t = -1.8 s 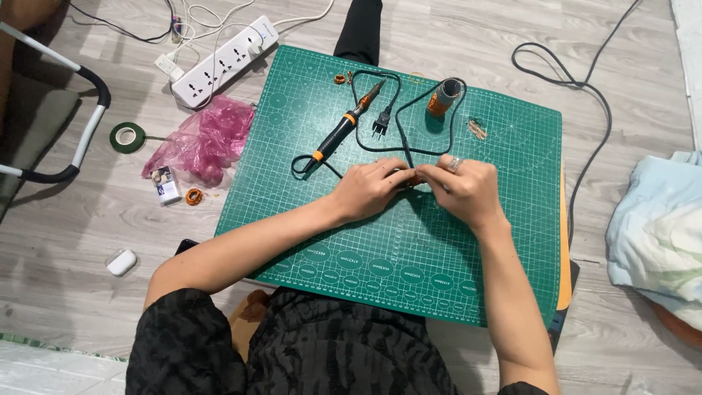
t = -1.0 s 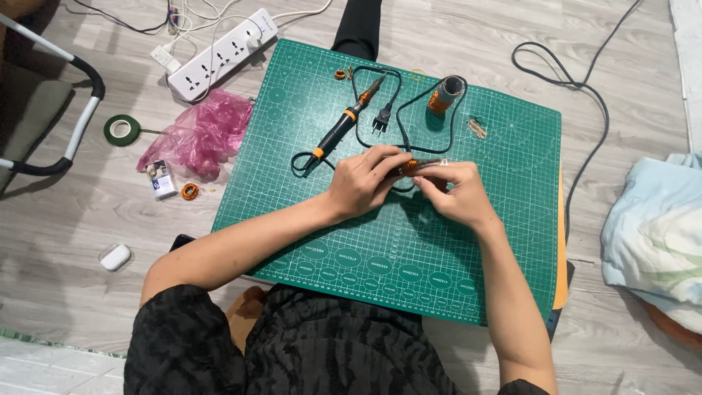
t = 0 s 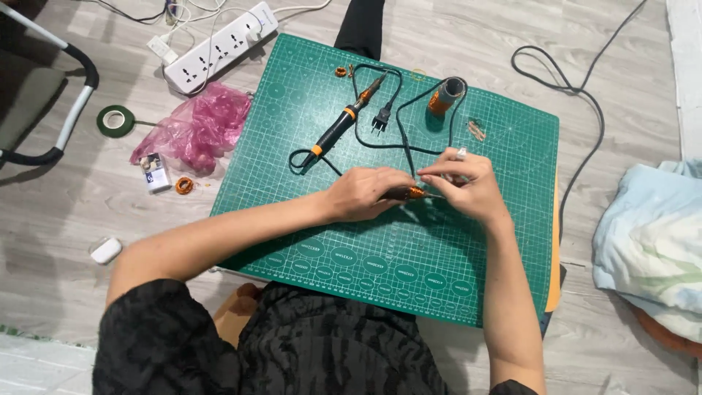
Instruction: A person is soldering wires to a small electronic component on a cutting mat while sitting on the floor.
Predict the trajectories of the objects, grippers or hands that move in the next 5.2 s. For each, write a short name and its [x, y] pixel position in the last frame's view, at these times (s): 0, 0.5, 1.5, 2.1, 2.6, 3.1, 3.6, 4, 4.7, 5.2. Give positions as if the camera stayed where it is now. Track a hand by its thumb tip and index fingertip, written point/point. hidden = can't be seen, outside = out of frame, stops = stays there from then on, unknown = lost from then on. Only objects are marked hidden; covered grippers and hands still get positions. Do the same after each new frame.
small motor armature with copper windings: [407, 193] [392, 153] [393, 176] [406, 184] [393, 149] [400, 183] [392, 148] [401, 175] [406, 157] [403, 171]
left hand: [404, 199]/[414, 181] [400, 164]/[395, 139] [402, 186]/[398, 166] [414, 191]/[421, 170] [404, 157]/[401, 139] [407, 190]/[407, 170] [404, 156]/[406, 137] [409, 184]/[412, 155] [410, 169]/[414, 150] [413, 181]/[420, 163]
right hand: [421, 178]/[420, 176] [406, 163]/[400, 159] [419, 159]/[410, 166] [413, 168]/[412, 166] [409, 165]/[406, 165] [424, 157]/[423, 159] [418, 164]/[413, 167] [424, 158]/[422, 160] [430, 163]/[426, 166] [424, 156]/[422, 157]

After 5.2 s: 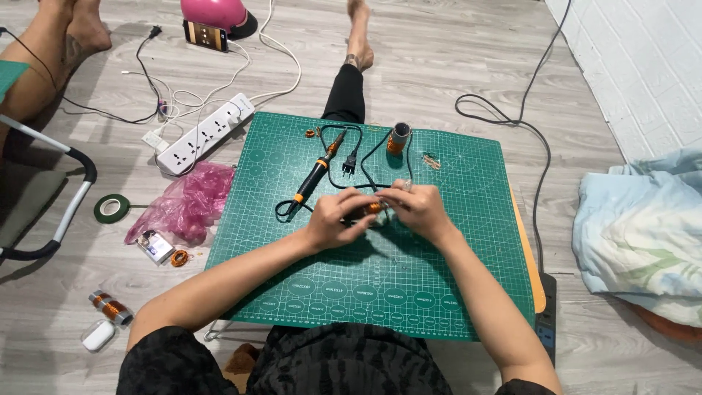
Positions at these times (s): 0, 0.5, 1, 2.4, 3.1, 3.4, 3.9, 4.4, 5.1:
small motor armature with copper windings: [366, 208] [367, 199] [373, 217] [360, 189] [369, 219] [352, 189] [365, 201] [371, 224] [369, 217]
left hand: [377, 216]/[380, 200] [374, 207]/[374, 189] [379, 223]/[383, 207] [369, 199]/[368, 179] [374, 226]/[380, 211] [364, 192]/[361, 177] [370, 208]/[373, 189] [377, 233]/[384, 206] [372, 222]/[375, 208]
right hand: [381, 193]/[381, 194] [385, 196]/[378, 200] [377, 207]/[375, 203] [380, 199]/[377, 202] [379, 207]/[371, 208] [380, 203]/[370, 203] [378, 201]/[377, 202] [375, 206]/[374, 205] [380, 207]/[376, 203]

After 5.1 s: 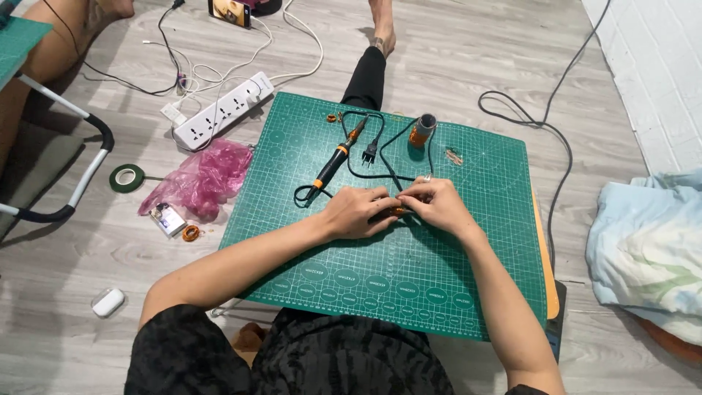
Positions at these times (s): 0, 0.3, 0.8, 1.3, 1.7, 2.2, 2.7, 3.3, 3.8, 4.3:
small motor armature with copper windings: [392, 211] [382, 204] [388, 203] [393, 209] [394, 210] [394, 209] [391, 206] [387, 202] [382, 198] [381, 186]
left hand: [394, 216]/[398, 203] [390, 210]/[392, 195] [391, 210]/[393, 194] [395, 215]/[396, 201] [396, 217]/[399, 202] [397, 218]/[400, 201] [395, 213]/[394, 198] [394, 207]/[396, 193] [389, 204]/[388, 188] [385, 195]/[382, 175]
right hand: [402, 201]/[399, 198] [398, 197]/[401, 180] outside outside/[251, 386] outside/[226, 394] [210, 367]/[194, 355] [300, 328]/[322, 326] [447, 182]/[419, 163] [394, 211]/[389, 191] [406, 201]/[406, 197]

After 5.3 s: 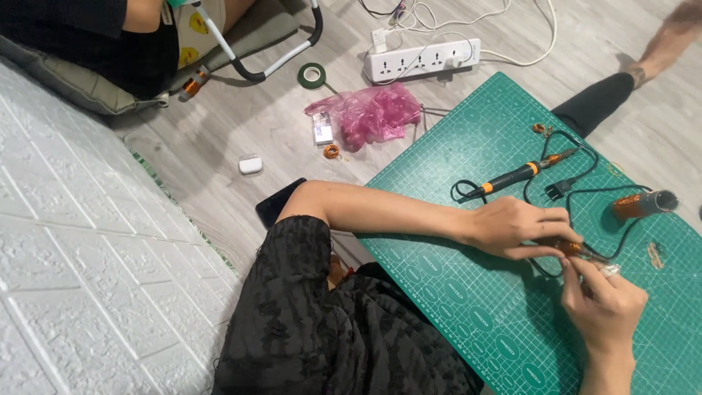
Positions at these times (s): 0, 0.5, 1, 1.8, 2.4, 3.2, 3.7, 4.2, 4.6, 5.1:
small motor armature with copper windings: [563, 246] [560, 247] [551, 279] [554, 252] [558, 271] [552, 246] [555, 231] [550, 244] [555, 240] [552, 228]
left hand: [557, 254]/[577, 236] [552, 256]/[569, 239] [547, 284]/[592, 279] [555, 258]/[564, 243] [560, 285]/[576, 263] [561, 262]/[582, 247] [569, 243]/[576, 233] [566, 259]/[566, 248] [571, 250]/[572, 245] [575, 242]/[568, 237]
right hand: [573, 265]/[573, 260] [584, 260]/[577, 257] [592, 259]/[588, 264] [583, 261]/[578, 266] [588, 268]/[578, 265] [586, 258]/[577, 248] [603, 256]/[604, 249] [610, 258]/[609, 254] [606, 260]/[605, 256] [599, 266]/[618, 254]

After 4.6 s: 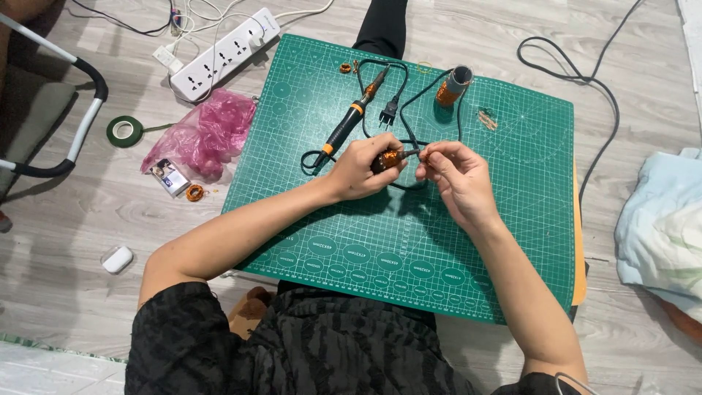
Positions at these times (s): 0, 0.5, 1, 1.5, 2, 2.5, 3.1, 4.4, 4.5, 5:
small motor armature with copper windings: [387, 160] [380, 152] [374, 150] [380, 165] [376, 148] [379, 152] [370, 138] [329, 102] [327, 101] [314, 97]
small coil of copper wire: [429, 160] [432, 153] [414, 159] [415, 174] [425, 160] [430, 165] [455, 160] hidden hidden [508, 141]
left hand: [402, 162]/[401, 157] [401, 153]/[396, 151] [405, 152]/[390, 148] [403, 154]/[394, 157] [401, 151]/[391, 152] [403, 152]/[397, 152] [394, 139]/[389, 138] [349, 93]/[345, 97] [347, 91]/[343, 96] [334, 83]/[328, 90]
right hand: [434, 152]/[432, 149] [431, 160]/[438, 142] [416, 164]/[420, 148] [422, 170]/[414, 165] [431, 161]/[426, 148] [412, 170]/[413, 156] [458, 145]/[444, 143] [478, 132]/[488, 127] [500, 124]/[508, 117] [489, 136]/[486, 115]

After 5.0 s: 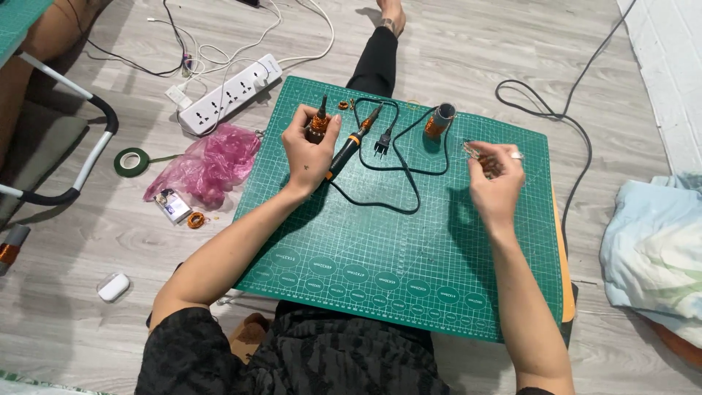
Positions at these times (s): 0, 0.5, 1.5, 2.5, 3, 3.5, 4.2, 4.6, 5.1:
small motor armature with copper windings: [317, 126] [320, 129] [379, 175] [393, 200] [391, 179] [399, 208] [403, 210] [400, 200] [398, 218]
small coil of copper wire: [488, 165] [489, 167] [456, 164] [456, 164] [456, 164] [456, 164] hidden hidden hidden
left hand: [335, 114]/[329, 120] [336, 118]/[331, 126] [397, 184]/[391, 176] [394, 205]/[416, 172] [395, 182]/[401, 169] [402, 208]/[414, 195] [402, 213]/[417, 200] [401, 206]/[418, 183] [399, 220]/[418, 213]
right hand: [473, 161]/[469, 143] [467, 161]/[473, 151] [410, 191]/[399, 180] [420, 182]/[420, 188] [406, 195]/[402, 194] [414, 193]/[410, 193] [413, 196]/[411, 195] [415, 186]/[415, 192] [408, 192]/[408, 195]

